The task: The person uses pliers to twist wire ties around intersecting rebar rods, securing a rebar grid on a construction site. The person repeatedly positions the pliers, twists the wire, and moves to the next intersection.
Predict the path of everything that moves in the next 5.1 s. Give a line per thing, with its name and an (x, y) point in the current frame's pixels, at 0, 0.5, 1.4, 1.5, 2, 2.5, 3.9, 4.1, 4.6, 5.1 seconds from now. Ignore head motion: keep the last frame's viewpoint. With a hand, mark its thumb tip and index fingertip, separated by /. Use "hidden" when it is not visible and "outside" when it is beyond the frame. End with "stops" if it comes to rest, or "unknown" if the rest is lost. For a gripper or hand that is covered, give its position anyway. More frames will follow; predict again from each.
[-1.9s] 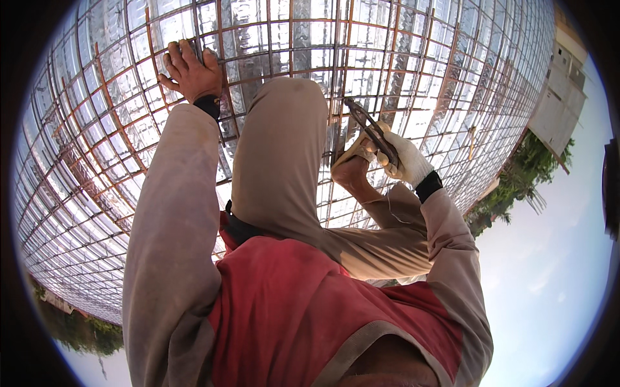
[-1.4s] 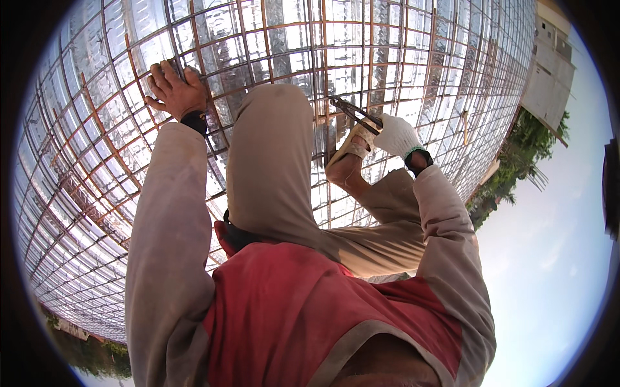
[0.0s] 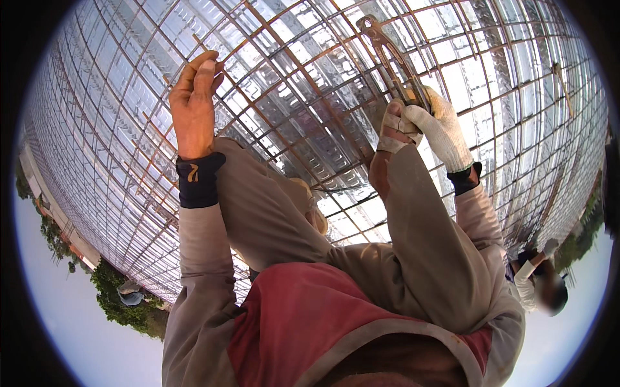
steel tying pliers: (390, 60) (375, 92) (372, 108) (369, 112) (271, 75) (273, 67) (279, 73) stops
thin tie wire: hidden hidden (457, 66) (485, 72) (448, 93) (447, 90) (412, 73) (376, 71) stops
left hand: (212, 67)/(218, 58) (380, 88)/(382, 89) (371, 102)/(365, 116) (370, 112)/(362, 118) (279, 77)/(260, 72) (280, 72)/(265, 59) (353, 65)/(355, 51) (353, 59)/(352, 47) (349, 62)/(344, 53) (352, 66)/(347, 61)
right hand: (408, 108)/(404, 98) (410, 101)/(402, 93) (479, 74)/(465, 73) (505, 83)/(493, 77) (474, 103)/(469, 106) (466, 95)/(461, 95) (428, 94)/(425, 88) (396, 83)/(393, 78) (395, 76)/(390, 74) (397, 77)/(392, 72)

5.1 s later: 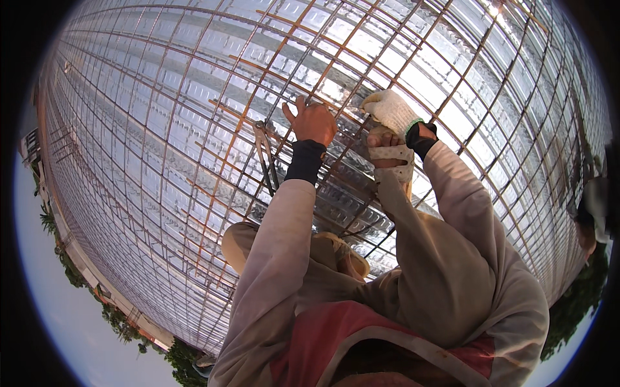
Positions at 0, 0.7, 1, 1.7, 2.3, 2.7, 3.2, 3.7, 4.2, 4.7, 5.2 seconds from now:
steel tying pliers: (265, 154) (265, 154) (265, 154) (265, 154) (265, 154) (265, 154) (262, 141) (270, 146) (384, 108) (373, 106) (364, 111)
thin tie wire: (349, 109) (338, 110) (348, 111) (347, 113) (343, 101) (359, 123) (364, 125) hidden hidden hidden hidden
left hand: (328, 117)/(324, 114) (324, 111)/(325, 108) (340, 112)/(339, 109) (337, 117)/(345, 104) (352, 116)/(353, 107) (348, 105)/(344, 104) (269, 144)/(244, 142) (265, 138)/(256, 133) (208, 156)/(187, 153) (215, 150)/(199, 151) (216, 150)/(202, 152)
right hand: (366, 109)/(364, 105) (351, 112)/(352, 112) (356, 111)/(355, 114) (357, 115)/(352, 105) (353, 90)/(350, 89) (372, 140)/(370, 139) (378, 133)/(378, 123) (323, 159)/(319, 127) (414, 129)/(400, 102) (411, 107)/(395, 94) (401, 112)/(393, 104)

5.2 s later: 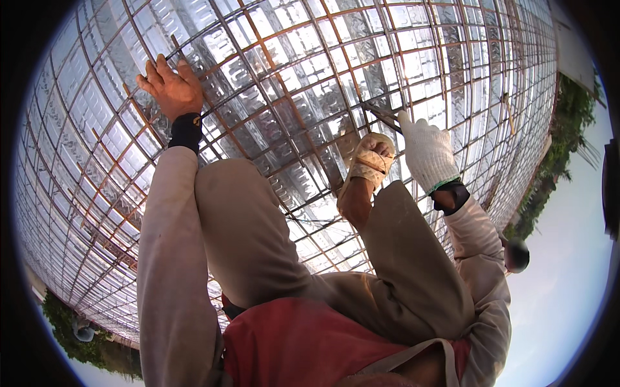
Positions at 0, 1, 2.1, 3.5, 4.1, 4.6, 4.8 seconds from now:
steel tying pliers: (386, 117) (389, 122) (394, 123) (387, 132) (382, 130) (381, 126) (370, 126)
right hand: (414, 138)/(411, 127) (406, 149)/(412, 132) (414, 140)/(419, 132) (401, 158)/(403, 152) (393, 157)/(392, 147) (389, 146)/(390, 126) (381, 151)/(379, 127)

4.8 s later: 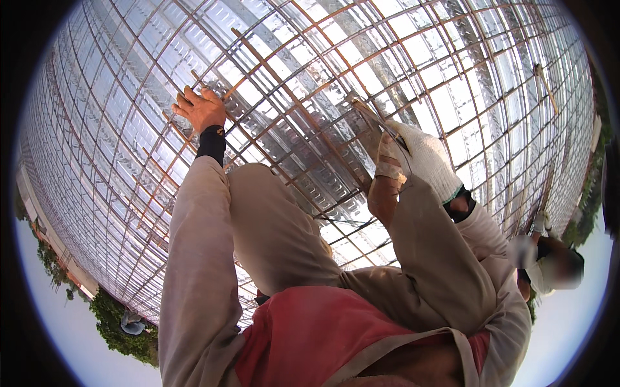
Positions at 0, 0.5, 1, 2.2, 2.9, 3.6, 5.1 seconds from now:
steel tying pliers: (378, 121) (352, 95) (380, 126) (411, 65) stops
thin tie wire: (405, 158) (363, 110) hidden (339, 88) (376, 99) (458, 150) hidden
left hand: (209, 89)/(190, 87) (353, 95)/(342, 107) (245, 55)/(267, 72) (292, 62)/(294, 53) (327, 62)/(333, 49) (249, 41)/(266, 44) unknown
right hand: (397, 145)/(392, 122) (381, 125)/(374, 93) (402, 149)/(380, 123) (373, 125)/(366, 118) (414, 127)/(396, 133) (475, 160)/(475, 146) outside

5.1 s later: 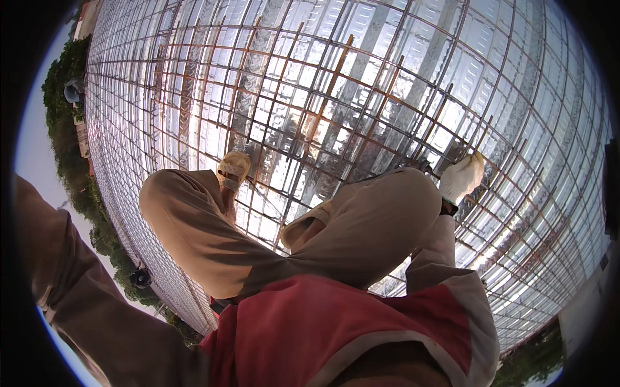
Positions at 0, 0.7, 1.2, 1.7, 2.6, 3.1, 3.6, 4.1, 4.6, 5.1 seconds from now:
thin tie wire: hidden hidden hidden hidden (407, 66) (422, 79) (426, 92) (432, 107) (405, 158) (388, 148)
left hand: (95, 16)/(121, 3) (139, 29)/(152, 23) (144, 1)/outside (307, 63)/(312, 58) (308, 80)/(311, 75) (314, 86)/(314, 82) (315, 88)/(314, 86) (320, 84)/(319, 82) (322, 80)/(323, 72) (370, 101)/(377, 95)
right hand: (469, 155)/(473, 153) (471, 160)/(475, 154) (473, 158)/(478, 154) (491, 127)/(496, 107) (422, 105)/(423, 91) (434, 112)/(431, 100) (434, 117)/(434, 116) (443, 131)/(443, 125) (419, 163)/(418, 161) (397, 159)/(398, 157)

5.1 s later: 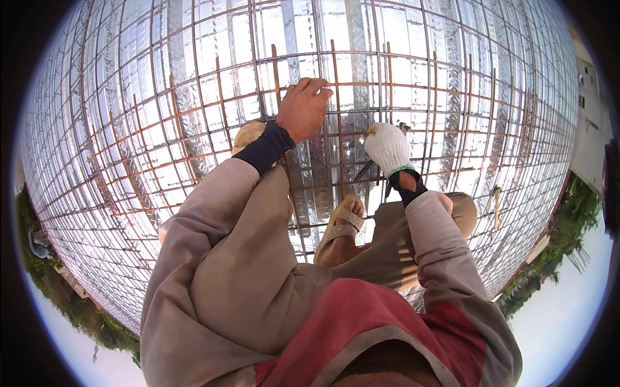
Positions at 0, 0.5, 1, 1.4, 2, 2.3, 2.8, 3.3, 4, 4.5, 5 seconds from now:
thin tie wire: (358, 132) (354, 125) (345, 150) (344, 145) (343, 127) (341, 120) (340, 113) (339, 110) (342, 113) (350, 107) (342, 106)
left hand: (322, 98)/(324, 89) (325, 96)/(315, 104) (340, 146)/(324, 156) (350, 124)/(352, 140) (339, 112)/(341, 114) (347, 113)/(348, 111) (338, 113)/(334, 99) (339, 111)/(335, 103) (342, 108)/(339, 105) (335, 119)/(353, 103) (335, 136)/(335, 114)
right hand: (373, 136)/(371, 134) (369, 131)/(366, 124) (355, 149)/(350, 146) (354, 158)/(344, 155) (349, 130)/(347, 127) (342, 125)/(340, 121) (339, 123)/(340, 121) (340, 122)/(340, 121) (347, 122)/(347, 127) (352, 116)/(356, 113) (350, 99)/(351, 95)

